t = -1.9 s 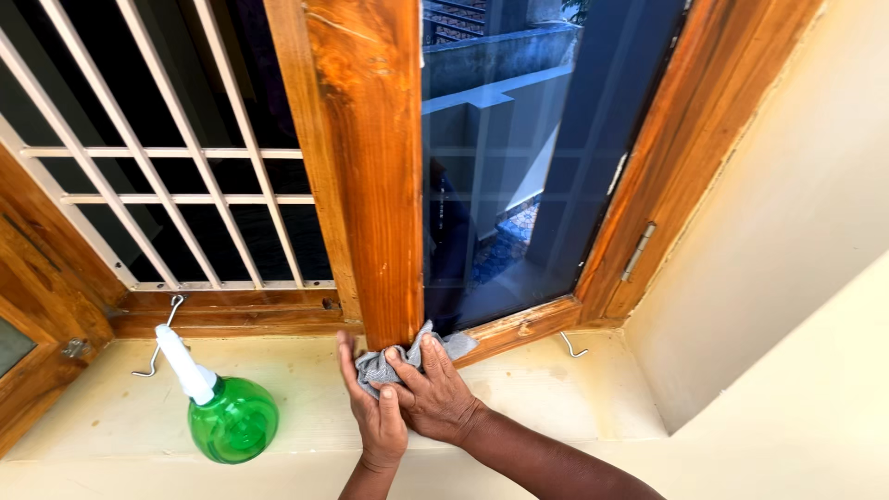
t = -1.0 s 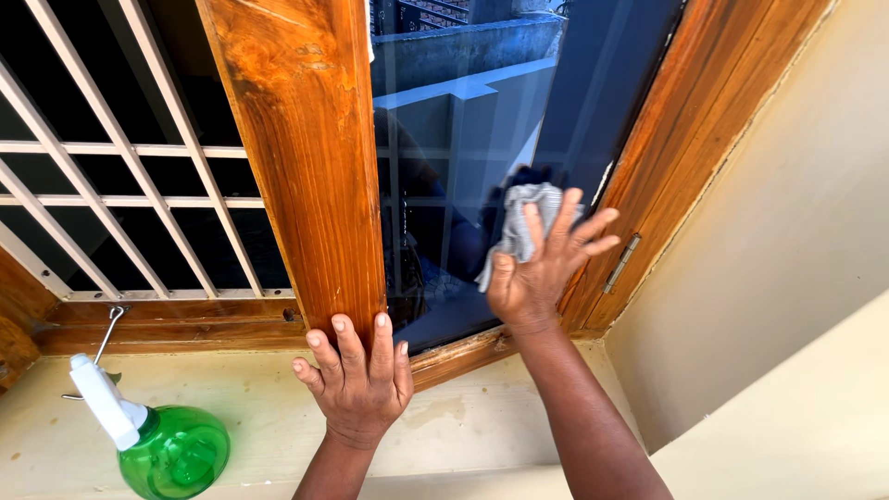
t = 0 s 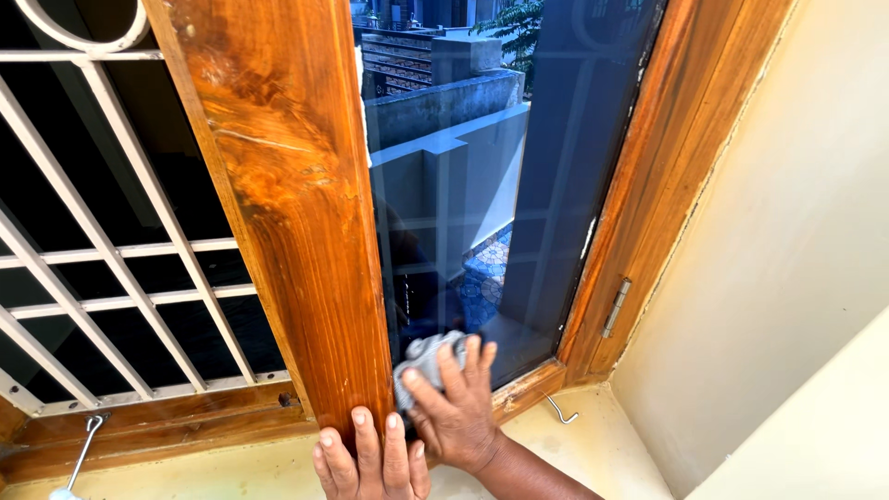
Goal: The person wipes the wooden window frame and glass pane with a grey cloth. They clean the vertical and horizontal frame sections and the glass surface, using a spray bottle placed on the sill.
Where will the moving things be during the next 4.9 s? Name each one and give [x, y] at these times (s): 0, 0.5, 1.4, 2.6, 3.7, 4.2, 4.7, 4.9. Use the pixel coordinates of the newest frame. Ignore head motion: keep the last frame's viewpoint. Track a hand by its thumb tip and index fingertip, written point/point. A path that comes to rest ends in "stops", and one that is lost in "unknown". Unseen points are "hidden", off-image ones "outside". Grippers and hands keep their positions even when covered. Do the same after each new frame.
grey cloth: [431, 364] [451, 429] [599, 203] [616, 296] [412, 489] [318, 389] [279, 255] [315, 296]
left hand: [419, 447]/[390, 414] [399, 435]/[380, 406] [391, 436]/[379, 409] [398, 441]/[386, 414] [373, 495]/[346, 444] [358, 496]/[289, 449] [355, 476]/[316, 435] [355, 479]/[321, 436]
right hand: [407, 410]/[407, 373] [456, 462]/[436, 441] [579, 228]/[606, 180] [605, 314]/[625, 309] outside/[414, 485] [306, 397]/[336, 322] [238, 212]/[254, 143] [242, 356]/[255, 251]

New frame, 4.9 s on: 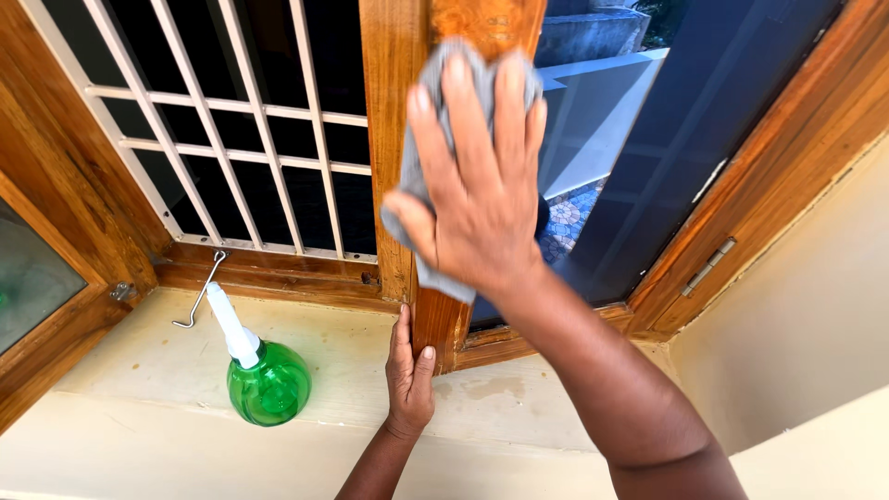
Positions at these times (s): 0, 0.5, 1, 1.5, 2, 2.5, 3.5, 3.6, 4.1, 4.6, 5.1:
grey cloth: [456, 160] [438, 302] [426, 358] [532, 337] [599, 332] [502, 351] [461, 362] [456, 351] [466, 184] [448, 346] [444, 377]
left hand: [425, 349]/[404, 308] [380, 358]/[393, 306] [378, 365]/[391, 305] [407, 348]/[398, 319] [399, 365]/[393, 333] [437, 407]/[429, 379] [452, 360]/[406, 336] [443, 340]/[392, 319] [459, 139]/[393, 87] [446, 322]/[414, 298] [447, 368]/[403, 352]
right hand: [384, 197]/[419, 104] [398, 356]/[397, 308] [436, 381]/[401, 374] [541, 360]/[508, 336] [576, 353]/[605, 310] [462, 396]/[488, 344] [504, 369]/[531, 321] [502, 371]/[529, 321] [501, 375]/[528, 326] [491, 382]/[531, 332] [497, 377]/[528, 330]

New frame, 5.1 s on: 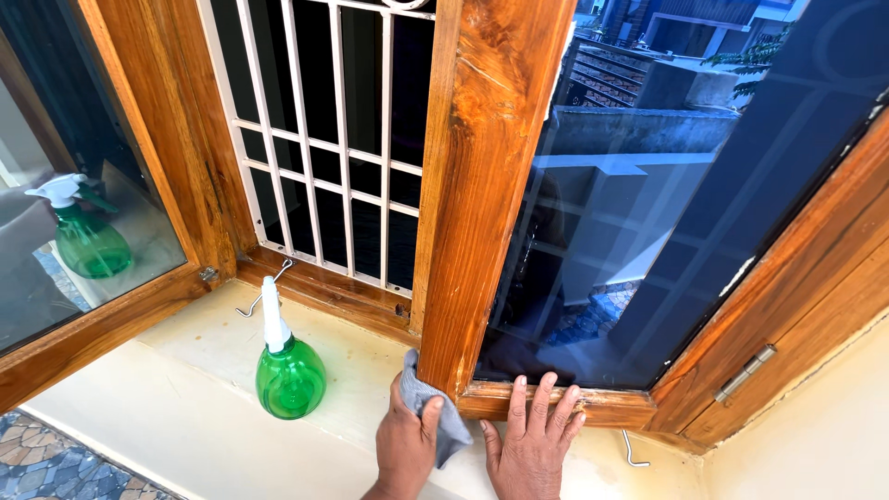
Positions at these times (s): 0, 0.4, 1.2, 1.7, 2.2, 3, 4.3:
grey cloth: [433, 407] [446, 343] [458, 324] [439, 384] [440, 386] [440, 316] [520, 431]
left hand: [438, 398]/[402, 374] [459, 323]/[405, 279] [467, 300]/[408, 262] [444, 370]/[401, 341] [447, 373]/[395, 338] [489, 314]/[498, 282] [509, 450]/[512, 403]
right hand: [485, 420]/[523, 379] [489, 425]/[520, 380] [480, 425]/[523, 383] [481, 423]/[521, 381] [486, 425]/[517, 377] [482, 432]/[515, 385] [491, 454]/[500, 426]

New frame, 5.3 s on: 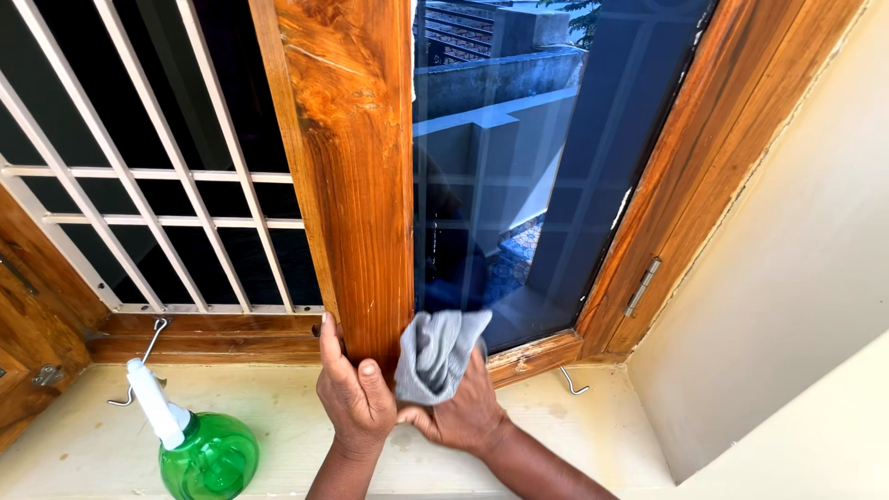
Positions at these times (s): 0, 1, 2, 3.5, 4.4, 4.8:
grey cloth: [439, 354] [455, 213] [444, 355] [424, 366] [552, 357] [431, 424]
left hand: [365, 355]/[327, 317] [370, 342]/[333, 312] stops
right hand: [396, 419]/[404, 349] [441, 253]/[453, 216] [431, 407]/[422, 369] [430, 404]/[418, 383] [524, 369]/[553, 333] [362, 458]/[393, 395]

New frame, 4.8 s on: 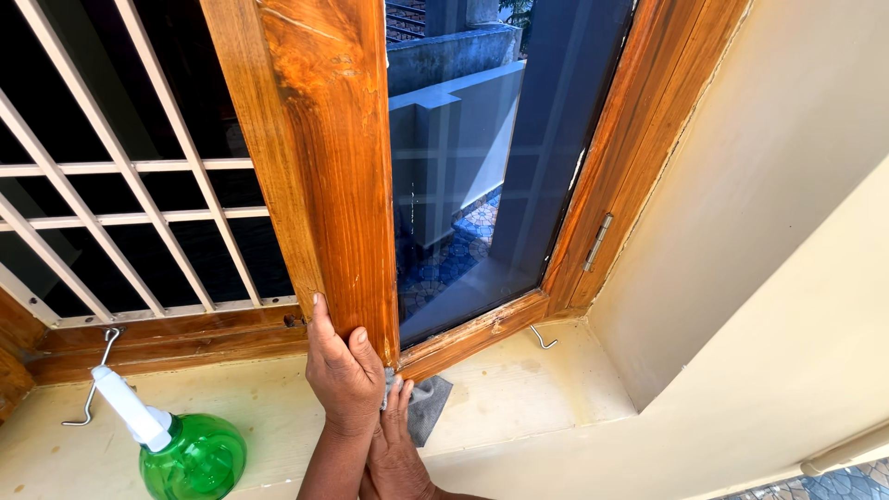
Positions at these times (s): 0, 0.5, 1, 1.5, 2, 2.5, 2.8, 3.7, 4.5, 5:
grey cloth: [420, 403] [520, 310] [566, 250] [622, 127] [596, 223] [573, 273] [546, 304] [613, 193] [438, 363] [379, 304]
left hand: [356, 326]/[318, 299] [354, 326]/[317, 299] [350, 326]/[311, 299] [352, 335]/[309, 309] [353, 335]/[312, 308] [352, 326]/[313, 299] [350, 328]/[310, 301] [354, 332]/[312, 308] [351, 340]/[323, 304] [298, 359]/[297, 308]
right hand: [354, 447]/[379, 380] [495, 317]/[542, 297] [557, 248]/[596, 224] [587, 123]/[625, 70] [546, 230]/[580, 189] [540, 279]/[553, 246] [555, 333]/[537, 287] [588, 207]/[645, 171] [422, 392]/[455, 344] [338, 335]/[313, 302]

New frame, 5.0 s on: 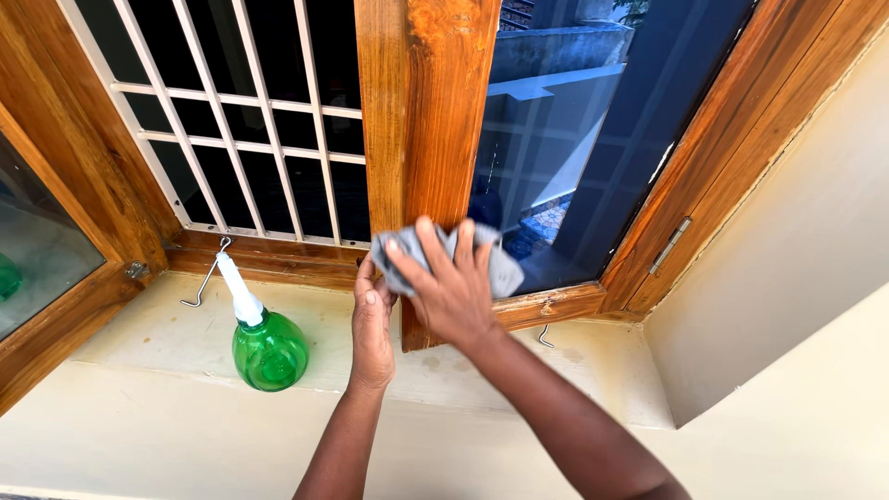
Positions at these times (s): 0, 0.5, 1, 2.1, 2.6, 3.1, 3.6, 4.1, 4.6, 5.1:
grey cloth: [444, 261] [460, 134] [446, 301] [454, 310] [447, 331] [454, 212] [451, 297] [441, 337] [432, 307] [448, 149]
left hand: [366, 289]/[372, 250] [367, 289]/[373, 248] [342, 288]/[371, 254] [418, 352]/[411, 336] [434, 315]/[397, 292] [434, 160]/[393, 115] [432, 265]/[396, 233] [423, 311]/[390, 284] [447, 296]/[402, 274] [483, 120]/[423, 72]
right hand: [402, 281]/[388, 244] [378, 180]/[384, 113] [410, 337]/[392, 302] [431, 353]/[402, 327] [501, 314]/[502, 282] [493, 319]/[507, 272] [498, 329]/[516, 285] [494, 319]/[511, 277] [486, 311]/[499, 270] [485, 313]/[496, 271]

